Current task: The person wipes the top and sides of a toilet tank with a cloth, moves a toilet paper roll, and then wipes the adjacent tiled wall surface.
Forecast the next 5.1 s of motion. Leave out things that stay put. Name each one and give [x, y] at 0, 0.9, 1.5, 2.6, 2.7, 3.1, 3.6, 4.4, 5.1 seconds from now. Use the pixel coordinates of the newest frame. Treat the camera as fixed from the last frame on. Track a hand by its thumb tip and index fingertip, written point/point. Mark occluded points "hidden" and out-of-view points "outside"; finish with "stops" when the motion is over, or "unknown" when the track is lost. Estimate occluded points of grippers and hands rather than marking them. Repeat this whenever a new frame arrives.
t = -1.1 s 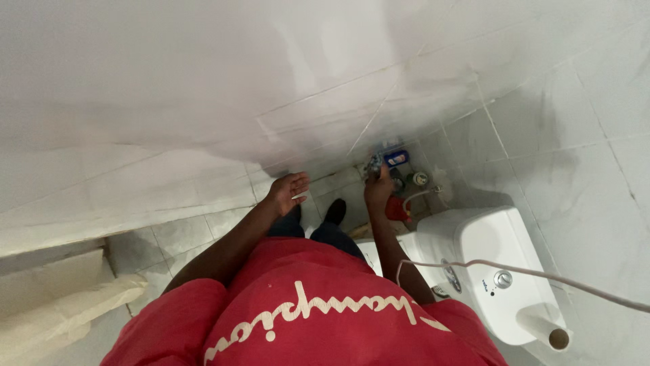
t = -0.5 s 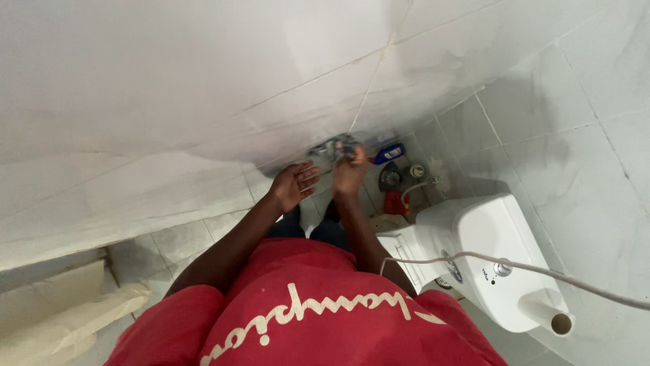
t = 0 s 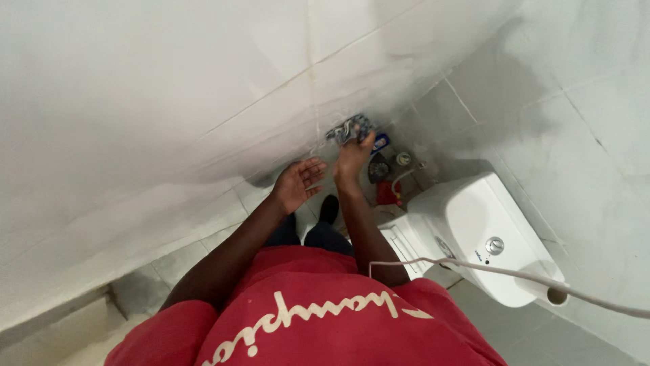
blue-grey patterned cloth: [350, 129] [429, 71] [385, 118] [373, 126] [389, 112] [402, 107] [377, 113] [362, 115] [344, 133]
left hand: [304, 160]/[317, 159] [344, 154]/[354, 155] [323, 160]/[330, 164] [347, 166]/[352, 165] [357, 162]/[362, 162] [335, 167]/[345, 168] [345, 139]/[356, 146] [339, 133]/[348, 138] [324, 150]/[329, 152]
right hand: [357, 130]/[360, 129] [419, 80]/[430, 72] [387, 115]/[389, 107] [371, 138]/[376, 134] [387, 121]/[397, 112] [412, 101]/[411, 102] [388, 106]/[390, 103] [375, 101]/[379, 102] [348, 125]/[343, 128]

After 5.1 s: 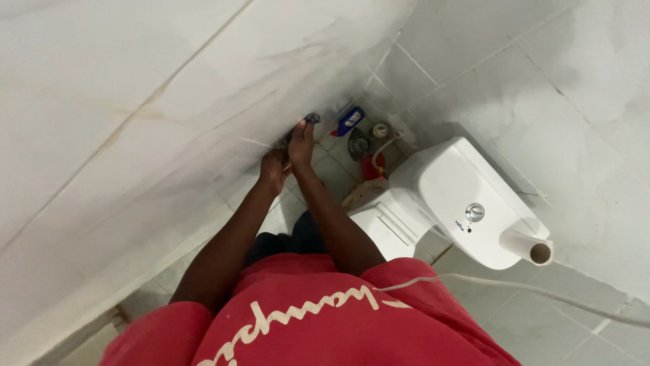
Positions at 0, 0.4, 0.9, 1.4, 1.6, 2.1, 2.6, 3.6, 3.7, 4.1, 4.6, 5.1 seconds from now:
blue-grey patterned cloth: [300, 129] [276, 144] [186, 185] [346, 118] [372, 77] [330, 100] [340, 95] [248, 164] [241, 150] [142, 132] [157, 150] [265, 120]
left hand: [282, 150]/[288, 152] [247, 160]/[250, 156] [171, 191]/[179, 186] [269, 172]/[279, 163] [275, 163]/[284, 154] [257, 157]/[267, 148] [255, 161]/[267, 154] [228, 158]/[246, 151] [233, 162]/[244, 154] [176, 161]/[124, 143] [200, 166]/[166, 159] [211, 200]/[191, 195]
right hand: [301, 120]/[298, 124] [289, 129]/[289, 127] [194, 179]/[188, 175] [353, 123]/[359, 115] [376, 78]/[384, 73] [334, 95]/[340, 88] [341, 82]/[345, 87] [246, 166]/[241, 148] [244, 161]/[238, 136] [160, 136]/[144, 135] [181, 164]/[161, 165] [282, 128]/[271, 126]

